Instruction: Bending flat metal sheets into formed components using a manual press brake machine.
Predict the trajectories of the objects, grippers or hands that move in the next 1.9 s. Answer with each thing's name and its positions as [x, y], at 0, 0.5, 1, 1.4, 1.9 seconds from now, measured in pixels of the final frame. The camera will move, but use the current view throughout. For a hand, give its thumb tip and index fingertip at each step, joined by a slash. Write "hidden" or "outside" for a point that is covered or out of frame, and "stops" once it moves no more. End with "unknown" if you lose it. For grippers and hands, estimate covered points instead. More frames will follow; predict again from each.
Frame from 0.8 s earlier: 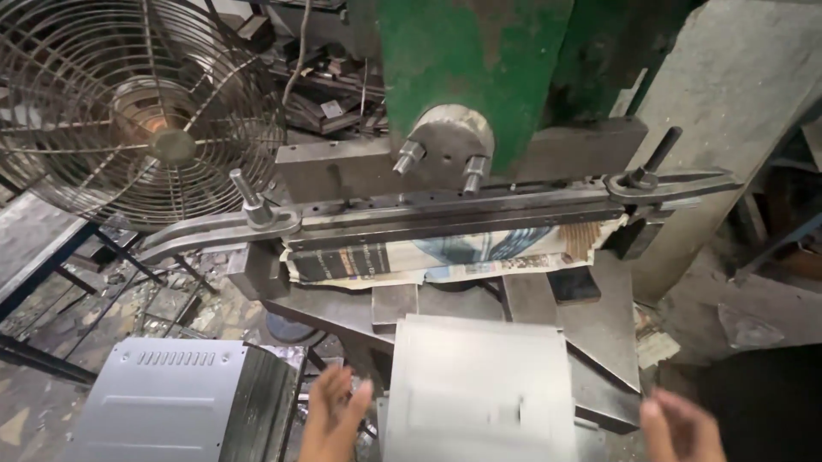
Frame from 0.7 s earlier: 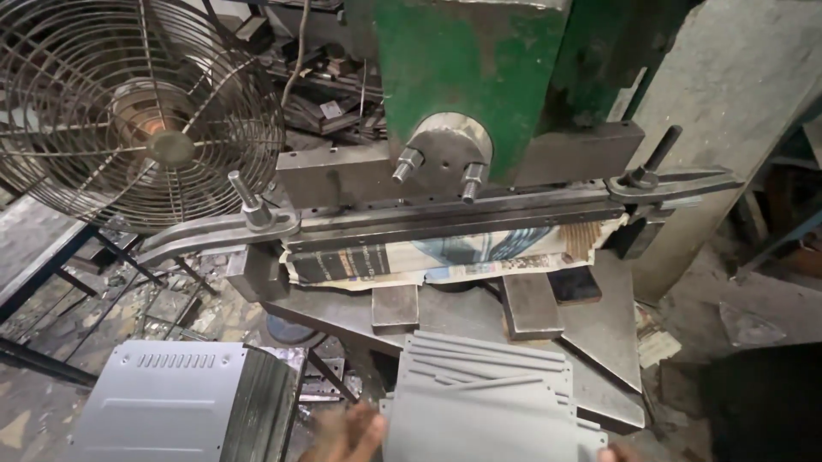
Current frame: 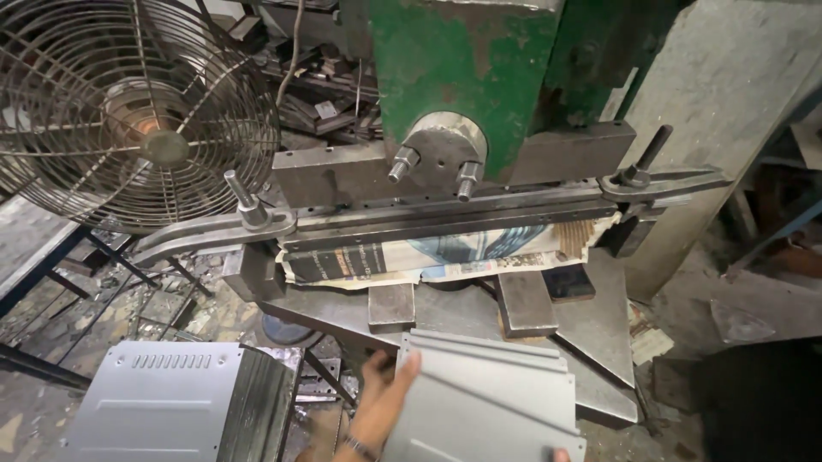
stack of plain grey metal sheets: [485, 411] [487, 417] [611, 310] [626, 292] [622, 294]
left hand: [415, 357]/[382, 358] [417, 408]/[404, 397] [489, 318]/[471, 279] [514, 299]/[470, 211] [513, 319]/[501, 296]
right hand: [763, 413]/[744, 405] outside [703, 345]/[694, 320] [708, 319]/[714, 238] [683, 329]/[654, 326]

